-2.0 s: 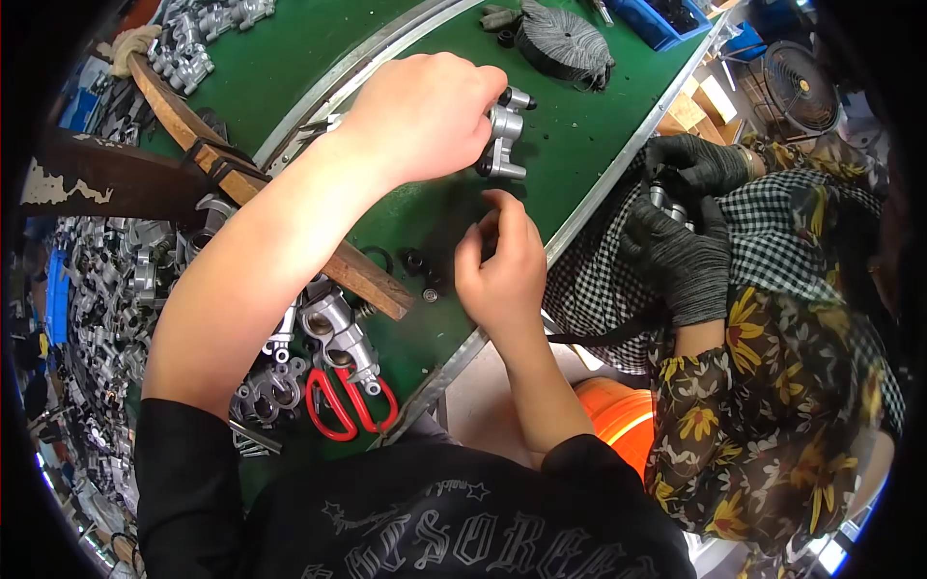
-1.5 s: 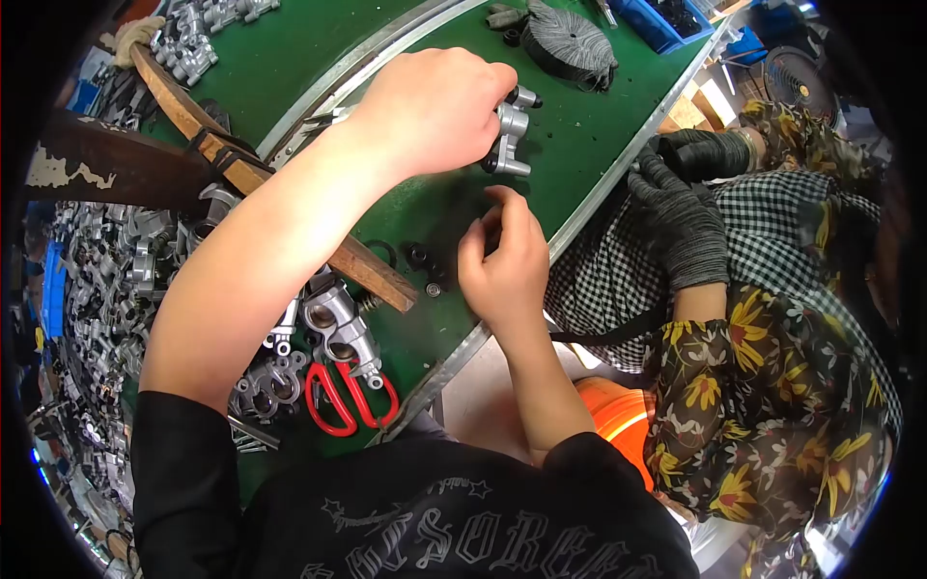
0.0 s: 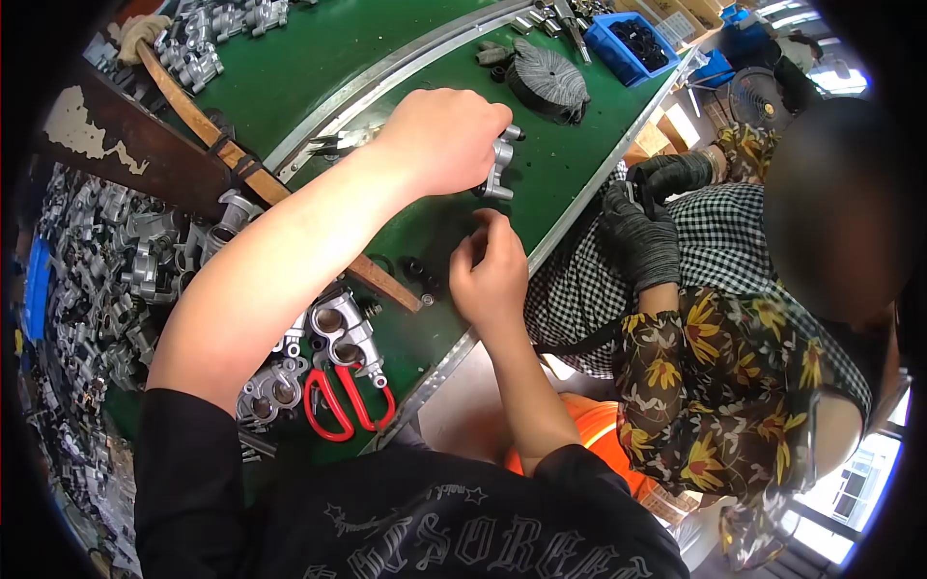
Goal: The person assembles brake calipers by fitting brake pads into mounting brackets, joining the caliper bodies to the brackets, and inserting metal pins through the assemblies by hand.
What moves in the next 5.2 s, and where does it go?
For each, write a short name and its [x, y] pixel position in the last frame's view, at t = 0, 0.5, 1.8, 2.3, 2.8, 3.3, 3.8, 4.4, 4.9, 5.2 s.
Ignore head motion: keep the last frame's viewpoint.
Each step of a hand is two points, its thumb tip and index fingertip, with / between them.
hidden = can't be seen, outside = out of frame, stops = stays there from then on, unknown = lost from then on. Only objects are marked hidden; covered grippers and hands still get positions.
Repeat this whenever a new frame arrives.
right hand: [468, 242]/[478, 217] [572, 268]/[598, 253] [576, 249]/[600, 249] [573, 245]/[596, 247] [571, 245]/[587, 255] [571, 245]/[587, 253] [572, 245]/[587, 251] [570, 243]/[586, 247] [569, 241]/[584, 245] [566, 244]/[581, 252]

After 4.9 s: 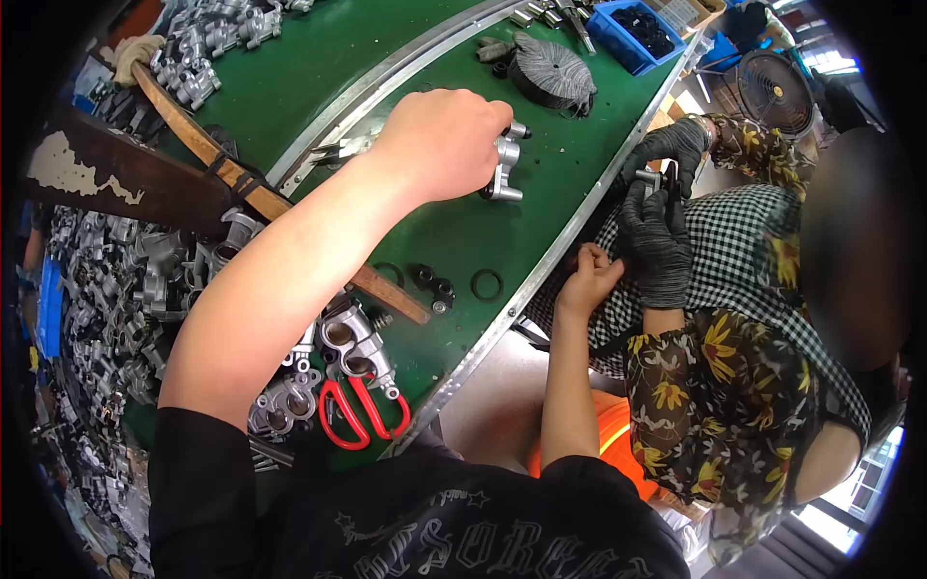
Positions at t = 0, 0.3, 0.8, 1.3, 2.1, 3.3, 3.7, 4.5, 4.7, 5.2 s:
assembled brake caliper with black bracket: [659, 182] [659, 182] [659, 182] [659, 182] [659, 182] [186, 499] [196, 549] [198, 567] [191, 578] [146, 556]
left hand: [476, 138]/[476, 133] [473, 140]/[473, 135] [473, 138]/[473, 134] [476, 141]/[478, 136] [497, 143]/[477, 116] [167, 565]/[164, 547] outside outside outside outside/[141, 577]
right hand: [584, 246]/[600, 250] [581, 249]/[596, 256] [562, 272]/[599, 264] [565, 280]/[601, 267] [507, 353]/[532, 332] [212, 577]/[157, 560] outside outside outside unknown

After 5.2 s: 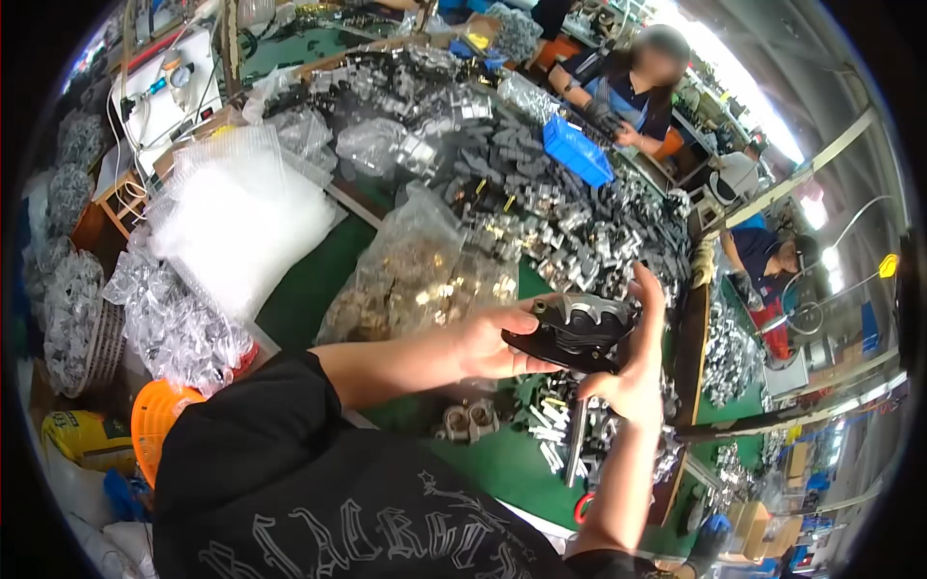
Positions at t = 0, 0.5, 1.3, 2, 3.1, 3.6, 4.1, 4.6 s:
assembled brake caliper with black bracket: [577, 330] [614, 211] [638, 134] hidden hidden hidden hidden hidden
left hand: [533, 320]/[580, 305] [617, 170]/[637, 192] [638, 115]/[632, 120] [739, 351]/[845, 257] unknown
right hand: [565, 401]/[644, 273] [681, 190]/[661, 179] [646, 283]/[651, 279] [782, 379]/[821, 359] unknown

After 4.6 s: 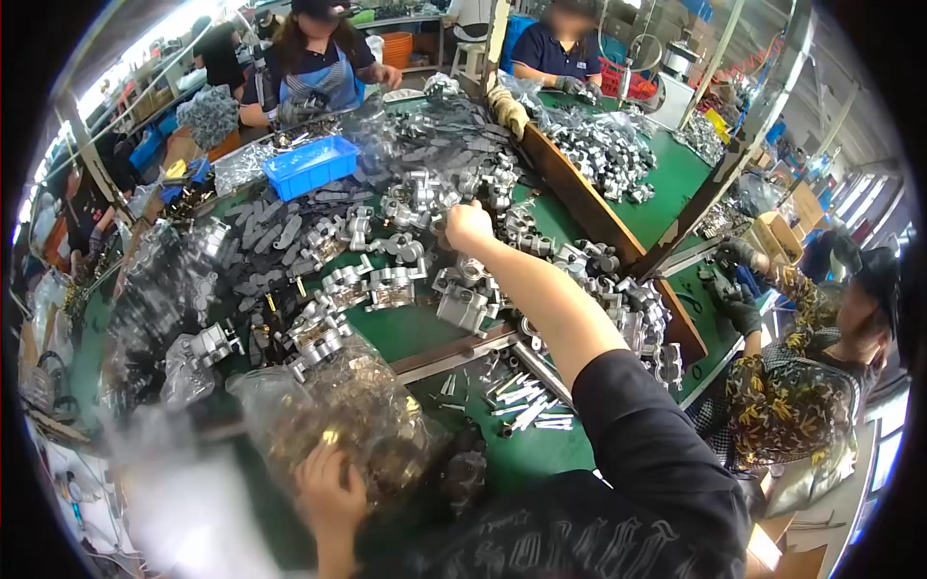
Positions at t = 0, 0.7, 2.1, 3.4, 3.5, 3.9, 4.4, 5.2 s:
silver caliper body with brass clip: [456, 220] [457, 461] [495, 474] [491, 476] [491, 474] [484, 473] [472, 473] [502, 252]
silver caliper on black mounting bracket: [463, 470] [463, 470] [393, 508] [391, 520] [391, 520] [391, 520] [425, 522] [483, 463]
left hand: [350, 470]/[341, 458] [476, 484]/[451, 451] [412, 536]/[404, 512] [481, 485]/[475, 457] [478, 483]/[470, 458] [460, 526]/[464, 508] [425, 548]/[427, 541] [484, 503]/[484, 499]
right hand: [453, 232]/[457, 225] [478, 470]/[480, 439] [502, 484]/[510, 448] [510, 466]/[507, 447] [510, 467]/[507, 447] [503, 485]/[502, 459] [495, 484]/[484, 460] [501, 259]/[520, 263]

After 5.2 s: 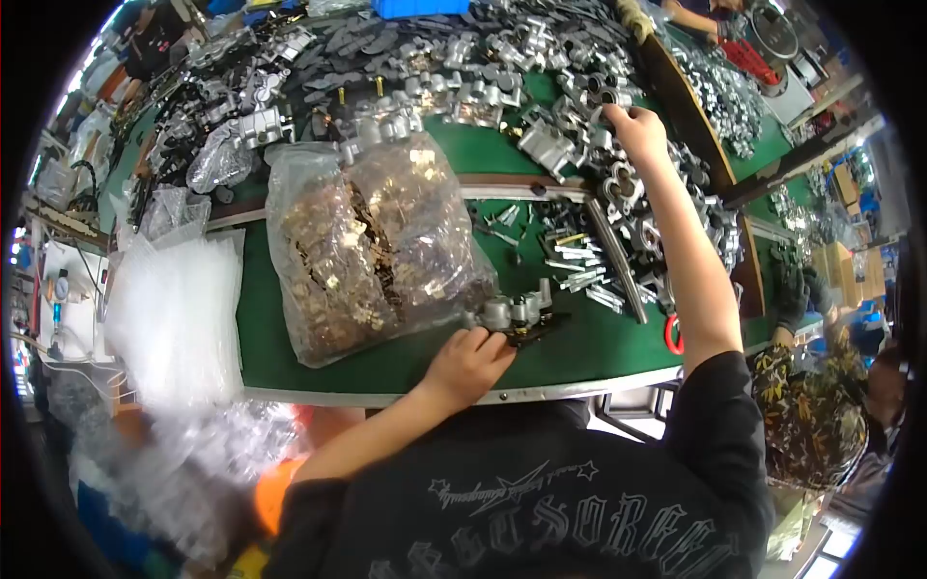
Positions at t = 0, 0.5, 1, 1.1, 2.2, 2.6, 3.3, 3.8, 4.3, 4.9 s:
dark oblong brake pad: hidden hidden [327, 84] [332, 89] hidden hidden [326, 169] [328, 163] [316, 189] [343, 260]
dark brake pad with hooked ear: hidden hidden hidden hidden hidden [637, 77] [663, 49] [646, 82] [536, 148] [441, 201]
left hand: [505, 358]/[507, 353] [270, 159]/[286, 145] [324, 101]/[324, 80] [324, 105]/[322, 87] [288, 133]/[298, 143] [314, 161]/[323, 166] [330, 166]/[326, 164] [328, 170]/[324, 162] [304, 171]/[312, 160] [334, 255]/[335, 227]
right hand: [607, 107]/[621, 125] [609, 120]/[618, 111] [612, 216]/[611, 206] [602, 204]/[600, 197] [644, 98]/[655, 100] [638, 82]/[641, 84] [658, 52]/[654, 52] [649, 67]/[643, 53] [547, 112]/[534, 98] [447, 181]/[436, 162]

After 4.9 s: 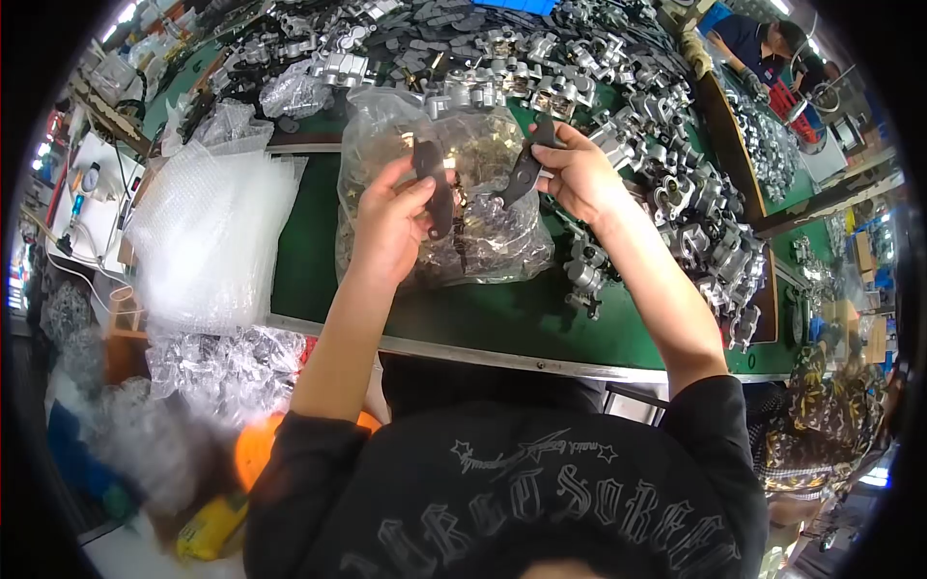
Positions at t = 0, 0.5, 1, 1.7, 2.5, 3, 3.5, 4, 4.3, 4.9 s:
dark oblong brake pad: [432, 188] [441, 195] [495, 186] [504, 161] [580, 192] [585, 224] [582, 234] [605, 239] [631, 243] [684, 273]
dark brake pad with hooked ear: [527, 162] [544, 182] [548, 190] [564, 196] [580, 213] [591, 235] [590, 244] [610, 250] [635, 251] [686, 279]
left hand: [427, 180]/[429, 158] [440, 185]/[452, 161] [488, 179]/[487, 174] [496, 158]/[493, 150] [527, 201]/[558, 189] [572, 242]/[577, 221] [577, 250]/[574, 226] [598, 264]/[593, 237] [611, 276]/[606, 257] [636, 257]/[599, 237]
right hand: [538, 146]/[530, 128] [558, 164]/[553, 155] [563, 167]/[563, 160] [598, 187]/[599, 178] [619, 200]/[624, 191] [596, 227]/[627, 189] [651, 234]/[635, 196] [650, 196]/[635, 215] [644, 223]/[636, 210] [688, 276]/[681, 266]

